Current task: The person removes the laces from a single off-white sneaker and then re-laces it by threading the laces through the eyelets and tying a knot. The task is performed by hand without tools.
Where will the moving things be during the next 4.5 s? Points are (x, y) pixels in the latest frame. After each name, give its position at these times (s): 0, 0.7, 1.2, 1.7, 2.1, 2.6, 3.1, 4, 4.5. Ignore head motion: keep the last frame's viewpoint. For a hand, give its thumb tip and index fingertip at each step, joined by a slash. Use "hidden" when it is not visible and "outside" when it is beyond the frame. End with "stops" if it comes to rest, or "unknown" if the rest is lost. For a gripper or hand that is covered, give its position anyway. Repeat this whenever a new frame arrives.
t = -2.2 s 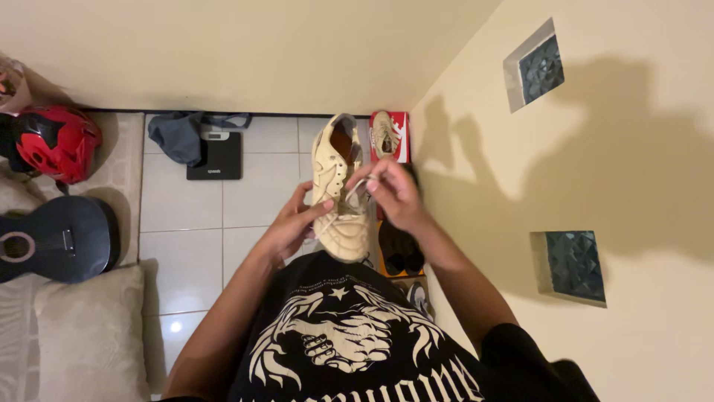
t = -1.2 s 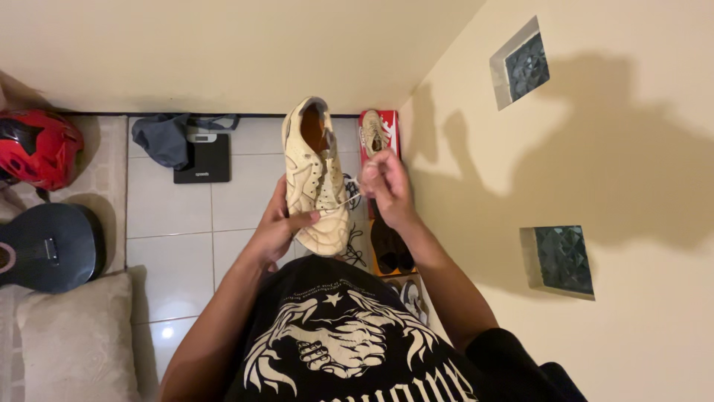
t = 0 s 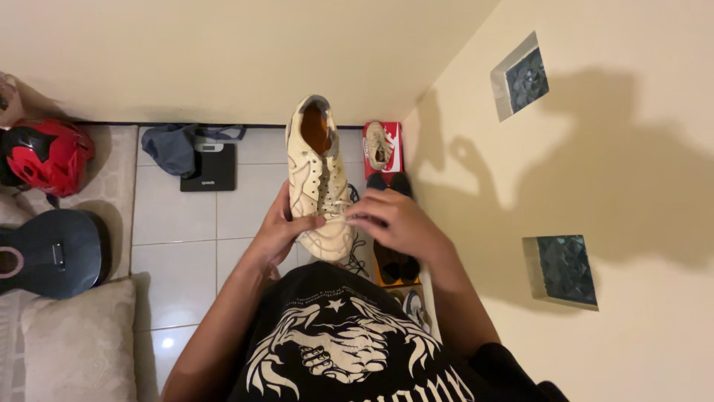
off-white sneaker: (318, 181) (331, 199) (343, 205) (335, 200) (313, 174) (317, 172) (327, 169) (317, 176) (219, 179)
off-white shoelace: (339, 211) (336, 223) (341, 231) (336, 223) (336, 207) (344, 206) (324, 198) (333, 213) (307, 199)
left hand: (322, 221)/(309, 174) (321, 229)/(325, 188) (329, 234)/(330, 188) (319, 231)/(322, 183) (314, 215)/(298, 169) (318, 214)/(304, 170) (304, 202)/(293, 222) (300, 170)/(321, 169) (209, 180)/(214, 172)
right hand: (355, 225)/(350, 217) (349, 218)/(345, 215) (354, 221)/(359, 219) (343, 216)/(346, 208) (354, 209)/(356, 204) (372, 195)/(371, 194) (349, 216)/(341, 213) (364, 207)/(337, 204) (389, 176)/(383, 181)

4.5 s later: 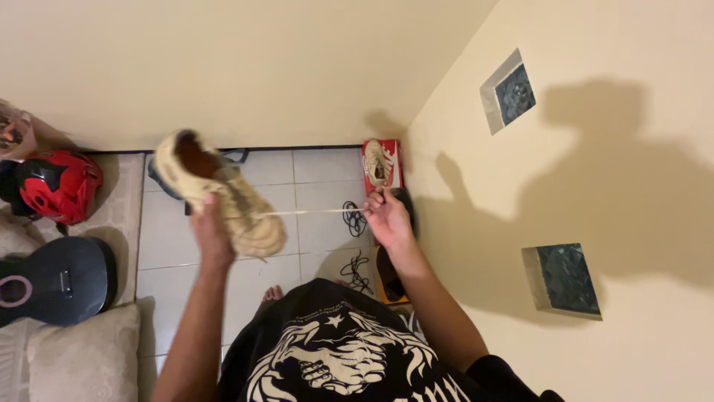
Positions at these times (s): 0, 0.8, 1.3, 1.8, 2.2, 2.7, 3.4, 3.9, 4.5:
off-white sneaker: (221, 194) (183, 221) (279, 195) (299, 197) (321, 202) (335, 223) (326, 233) (318, 222) (312, 218)
off-white shoelace: (307, 212) (293, 225) (314, 222) (320, 236) (342, 233) (347, 242) (354, 234) (348, 230) (356, 218)
left hand: (211, 195)/(217, 188) (176, 217)/(178, 209) (264, 191)/(275, 181) (293, 203)/(301, 186) (322, 225)/(310, 232) (342, 247)/(330, 229) (331, 242)/(324, 229) (330, 247)/(328, 235) (321, 259)/(337, 237)
right hand: (386, 187)/(381, 193) (420, 185)/(401, 184) (335, 238)/(325, 224) (327, 230)/(326, 222) (342, 221)/(338, 220) (352, 239)/(344, 236) (356, 238)/(357, 233) (355, 245)/(354, 236) (354, 243)/(360, 239)

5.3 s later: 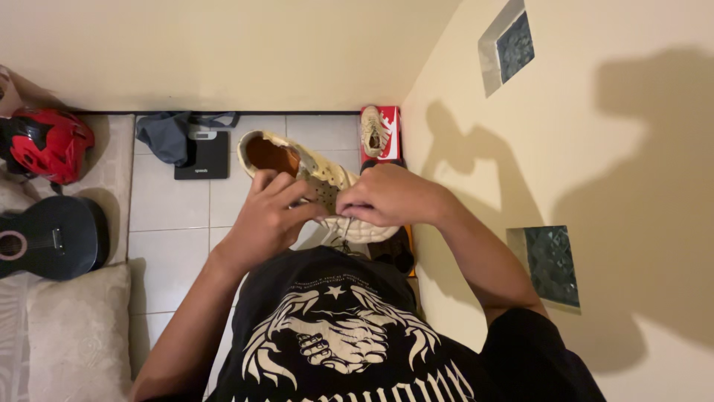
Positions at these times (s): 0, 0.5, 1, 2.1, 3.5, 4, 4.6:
off-white sneaker: (319, 188) (317, 192) (299, 180) (307, 203) (307, 200) stops
off-white shoelace: (346, 223) (340, 204) (338, 189) (336, 204) (344, 170) (347, 152) (349, 152)
left hand: (305, 219)/(322, 214) (310, 216)/(319, 212) (305, 195)/(303, 185) (305, 222)/(310, 212) (307, 222)/(314, 216) (299, 217)/(308, 212) (302, 218)/(307, 212)
right hand: (349, 216)/(347, 214) (347, 186)/(346, 180) (348, 215)/(362, 201) (368, 148)/(343, 131) (418, 61)/(421, 63) (420, 59)/(425, 56) (416, 67)/(420, 66)

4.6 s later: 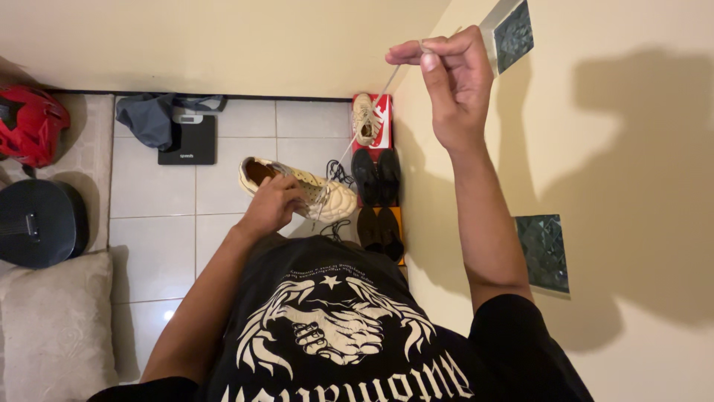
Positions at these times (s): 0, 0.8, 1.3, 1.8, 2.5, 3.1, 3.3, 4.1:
off-white sneaker: (299, 190) (276, 148) (288, 122) (316, 142) (310, 164) (308, 186) (312, 189) (285, 193)
off-white shoelace: (355, 140) (293, 144) (303, 137) (347, 142) (356, 171) (338, 191) (339, 188) (351, 184)
left hand: (300, 207)/(305, 202) (276, 138)/(271, 136) (291, 131)/(289, 126) (329, 165)/(333, 158) (324, 193)/(332, 185) (304, 202)/(299, 194) (285, 202)/(294, 173) (277, 160)/(282, 163)
right hand: (429, 52)/(433, 51) (367, 216)/(369, 223) (356, 177)/(356, 169) (356, 163)/(363, 160) (378, 171)/(385, 166) (374, 162)/(366, 164) (376, 161)/(367, 164) (409, 182)/(422, 200)

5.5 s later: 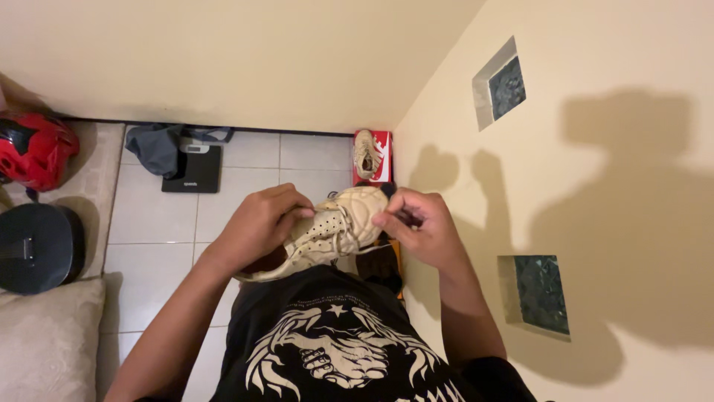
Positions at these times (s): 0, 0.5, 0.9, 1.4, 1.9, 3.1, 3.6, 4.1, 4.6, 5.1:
off-white sneaker: (317, 234) (316, 241) (321, 247) (318, 251) (312, 239) (305, 205) (310, 211) (323, 237) (313, 238) (295, 223)
off-white shoelace: (351, 232) (343, 236) (347, 251) (347, 256) (342, 226) (349, 213) (336, 213) (340, 240) (333, 236) (340, 206)
left hand: (306, 214)/(308, 209) (301, 232)/(316, 218) (309, 237)/(321, 227) (310, 241)/(322, 233) (309, 202)/(310, 203) (288, 185)/(288, 188) (295, 200)/(299, 199) (314, 232)/(325, 218) (297, 219)/(302, 218) (284, 210)/(288, 208)
right hand: (376, 216)/(383, 218) (356, 226)/(352, 218) (358, 235)/(354, 227) (353, 241)/(349, 233) (353, 214)/(353, 206) (387, 235)/(392, 237) (367, 216)/(368, 214) (339, 222)/(332, 214) (337, 206)/(339, 204) (378, 200)/(379, 193)

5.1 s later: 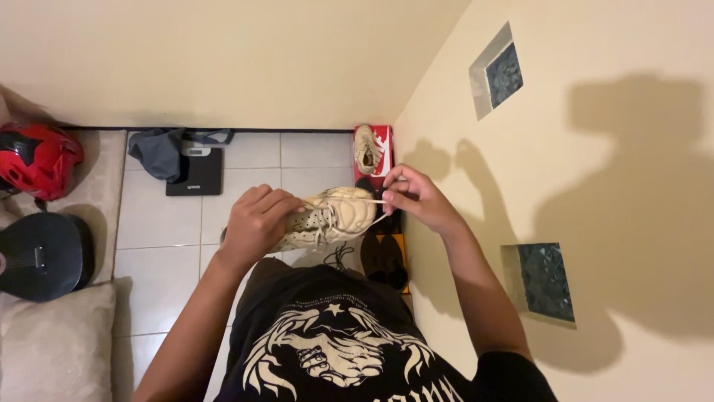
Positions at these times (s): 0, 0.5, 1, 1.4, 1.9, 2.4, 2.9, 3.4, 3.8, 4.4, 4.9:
off-white sneaker: (306, 222) (318, 224) (313, 204) (322, 209) (316, 202) (320, 206) (306, 193) (294, 190) (293, 194) (296, 208) (300, 228)
off-white shoelace: (348, 203) (336, 210) (322, 193) (330, 188) (332, 205) (337, 206) (329, 200) (314, 192) (313, 197) (318, 199) (324, 219)
left hand: (294, 210)/(298, 207) (295, 206)/(299, 205) (288, 191)/(288, 191) (306, 199)/(304, 199) (296, 195)/(294, 196) (299, 195)/(298, 196) (284, 184)/(283, 185) (269, 177)/(267, 178) (267, 176)/(266, 178) (287, 193)/(286, 190) (285, 204)/(288, 201)
right hand: (385, 195)/(386, 188) (348, 150)/(343, 137) (331, 222)/(335, 212) (328, 211)/(335, 200) (357, 235)/(358, 231) (365, 230)/(369, 230) (360, 228)/(365, 230) (343, 226)/(344, 214) (343, 228)/(340, 224) (365, 166)/(363, 164) (304, 173)/(300, 169)

